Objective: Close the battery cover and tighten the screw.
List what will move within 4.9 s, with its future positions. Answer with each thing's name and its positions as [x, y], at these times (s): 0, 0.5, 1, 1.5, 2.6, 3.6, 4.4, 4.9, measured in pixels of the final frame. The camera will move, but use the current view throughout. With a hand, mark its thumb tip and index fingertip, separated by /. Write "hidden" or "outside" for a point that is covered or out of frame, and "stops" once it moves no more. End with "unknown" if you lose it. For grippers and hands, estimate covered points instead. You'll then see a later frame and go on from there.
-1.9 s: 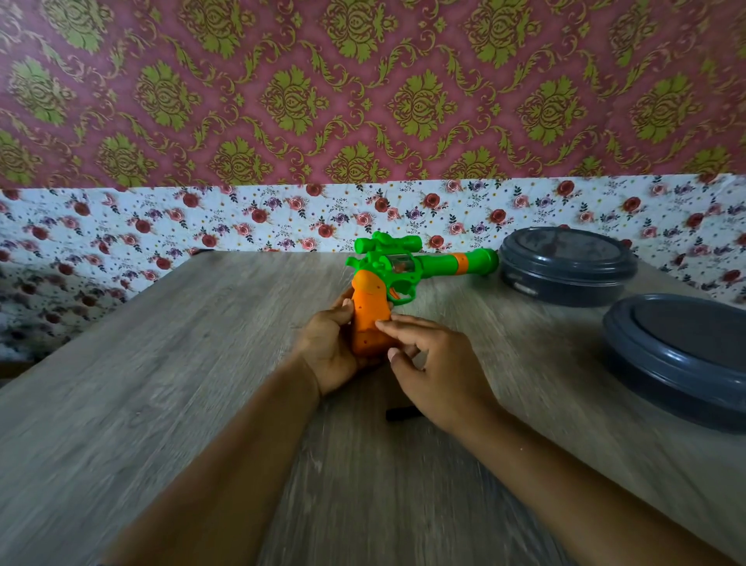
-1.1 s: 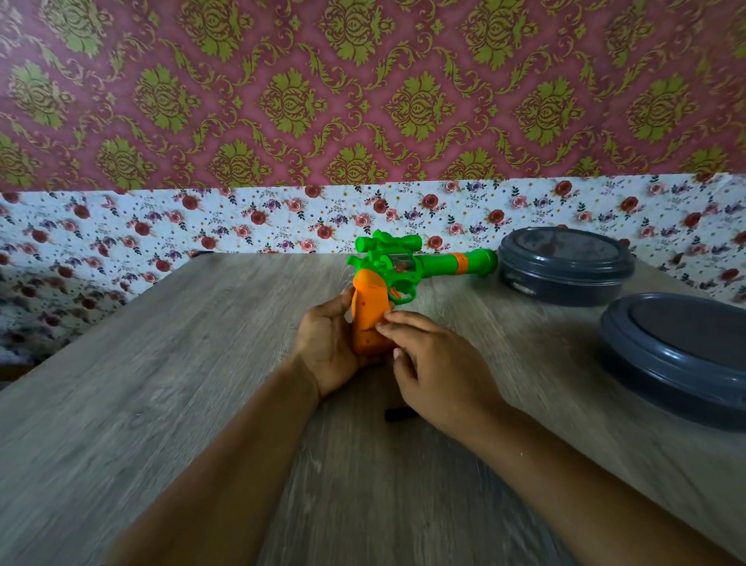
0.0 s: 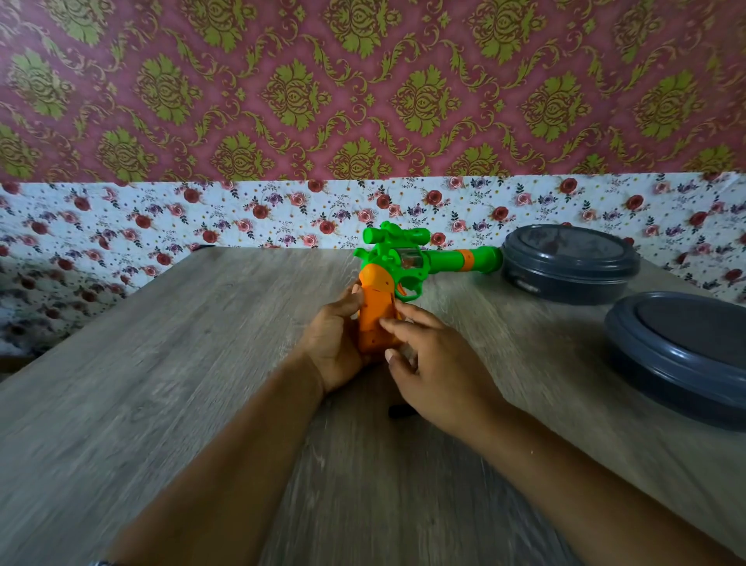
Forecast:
green and orange toy gun: [399, 266] [397, 266] [396, 269] [395, 270] [413, 265] [418, 269] [397, 273] [394, 274]
tiny metal screw: hidden hidden [447, 352] [443, 350] [388, 313] [390, 313] hidden hidden
left hand: [365, 288]/[383, 279] [370, 287]/[379, 273] [370, 292]/[375, 284] [370, 291]/[370, 280] [387, 288]/[385, 266] [387, 289]/[407, 270] [367, 297]/[385, 282] [360, 300]/[377, 284]
right hand: [383, 346]/[376, 308] [392, 338]/[378, 312] [452, 322]/[431, 311] [446, 350]/[436, 349] [392, 317]/[383, 314] [403, 314]/[391, 312] [397, 345]/[374, 323] [409, 347]/[371, 308]

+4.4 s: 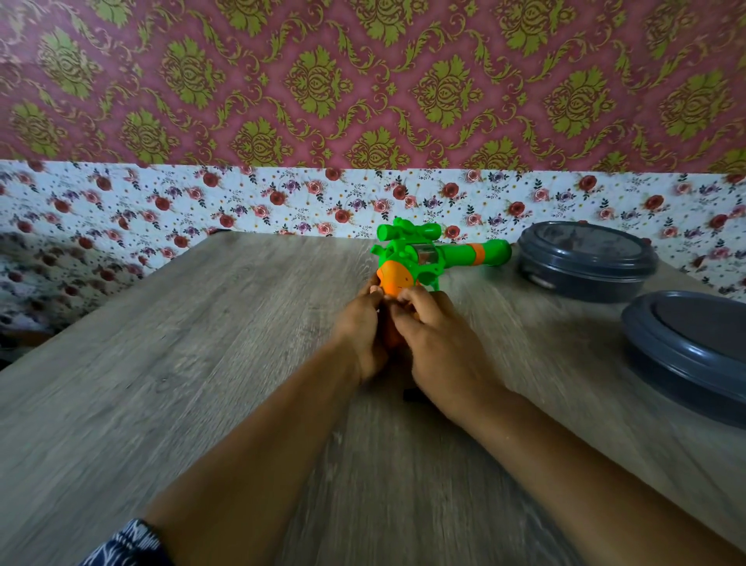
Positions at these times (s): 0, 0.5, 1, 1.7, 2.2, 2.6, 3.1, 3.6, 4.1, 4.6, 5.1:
green and orange toy gun: [415, 261] [411, 263] [407, 265] [408, 266] [433, 258] [439, 259] [442, 259] [440, 259] [430, 260] [435, 258] [436, 259]
small black screwdriver: [414, 396] [414, 396] [414, 396] [414, 396] [414, 396] [414, 396] [414, 396] [414, 396] [434, 379] [459, 301] [463, 292]
tiny metal screw: hidden hidden [466, 365] [463, 366] [420, 308] [417, 310] [422, 315] [420, 313] [405, 308] [410, 309] [412, 310]
left hand: [384, 284]/[403, 270] [377, 287]/[394, 272] [374, 289]/[377, 287] [373, 288]/[375, 287] [399, 282]/[408, 264] [405, 284]/[408, 260] [409, 283]/[415, 258] [406, 285]/[410, 261] [398, 284]/[399, 266] [402, 284]/[405, 264] [403, 283]/[406, 263]
right hand: [414, 331]/[391, 309] [425, 334]/[389, 295] [477, 304]/[453, 294] [460, 366]/[457, 365] [419, 308]/[419, 310] [415, 307]/[412, 309] [415, 318]/[427, 311] [415, 313]/[428, 314] [430, 380]/[440, 380] [448, 299]/[442, 285] [443, 296]/[447, 287]

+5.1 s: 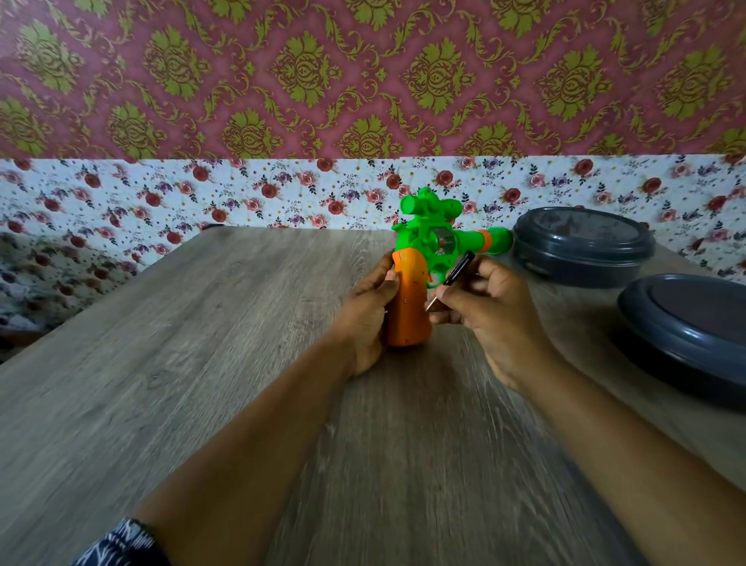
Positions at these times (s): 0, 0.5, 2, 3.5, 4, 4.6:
small black screwdriver: [451, 279] [461, 274] [449, 289] [438, 293] stops
left hand: [396, 273]/[399, 252] [406, 283]/[410, 251] [410, 305]/[407, 253] stops
right hand: [435, 285]/[439, 275] [453, 278]/[451, 272] [432, 292]/[428, 295] [434, 294]/[422, 284] [418, 287]/[429, 279] [426, 288]/[421, 276]

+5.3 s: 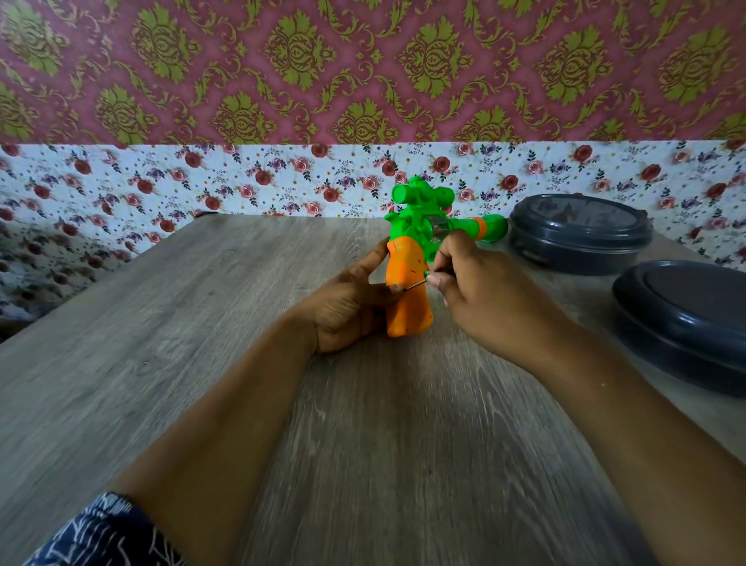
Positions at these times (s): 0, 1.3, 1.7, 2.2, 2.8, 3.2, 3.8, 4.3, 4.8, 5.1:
right hand: [422, 271]/[436, 265] [422, 272]/[436, 260] [420, 267]/[430, 265] [412, 273]/[432, 266] [413, 280]/[423, 272] [428, 273]/[429, 272] [428, 280]/[417, 278] [430, 278]/[420, 273] [423, 278]/[419, 273] [419, 273]/[424, 278]

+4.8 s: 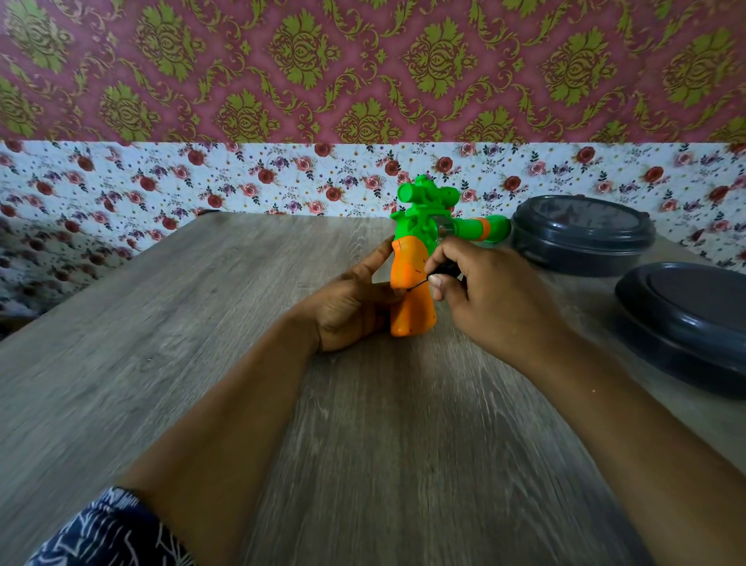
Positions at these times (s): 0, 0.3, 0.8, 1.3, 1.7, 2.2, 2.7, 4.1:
small black screwdriver: [438, 272] [439, 273] [427, 284] [440, 276] [442, 276] [435, 277] stops
right hand: [427, 277]/[422, 273] [422, 273]/[428, 278] [422, 277]/[435, 275] [404, 268]/[429, 258] [407, 266]/[432, 261] [415, 276]/[422, 265] [421, 281]/[418, 259] [414, 270]/[427, 272]

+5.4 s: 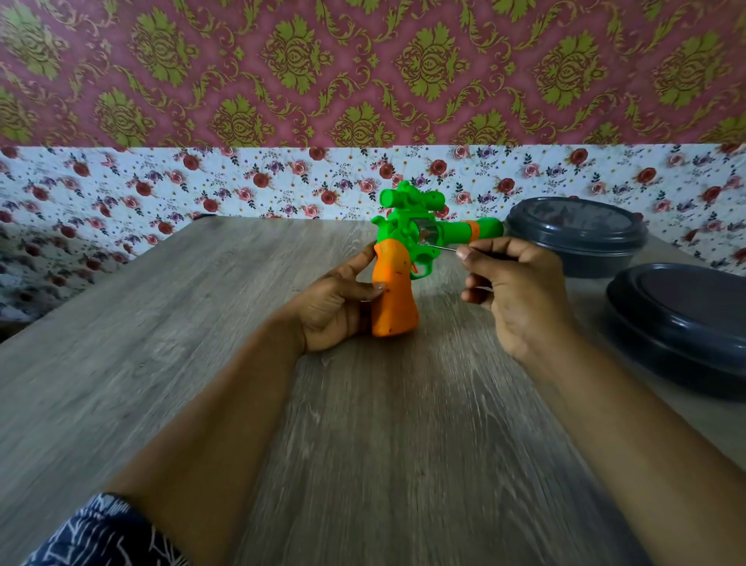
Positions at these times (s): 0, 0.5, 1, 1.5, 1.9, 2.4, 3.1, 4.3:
green and orange toy gun: [411, 240] [406, 237] [409, 238] [412, 237] [416, 236] [397, 239] [382, 260] [384, 260]
small black screwdriver: [469, 251] [438, 288] [417, 288] [415, 290] [427, 284] [426, 299] [420, 311] [496, 343]
left hand: [385, 293]/[391, 246] [385, 296]/[380, 245] [379, 292]/[384, 241] [393, 296]/[387, 236] [387, 292]/[386, 237] [369, 288]/[370, 250] [354, 298]/[350, 288] [465, 342]/[463, 310]
right hand: [455, 251]/[466, 248] [423, 283]/[409, 272] [404, 288]/[395, 284] [391, 283]/[402, 290] [402, 273]/[407, 295] [410, 293]/[391, 278] [398, 306]/[381, 283] [499, 347]/[472, 323]

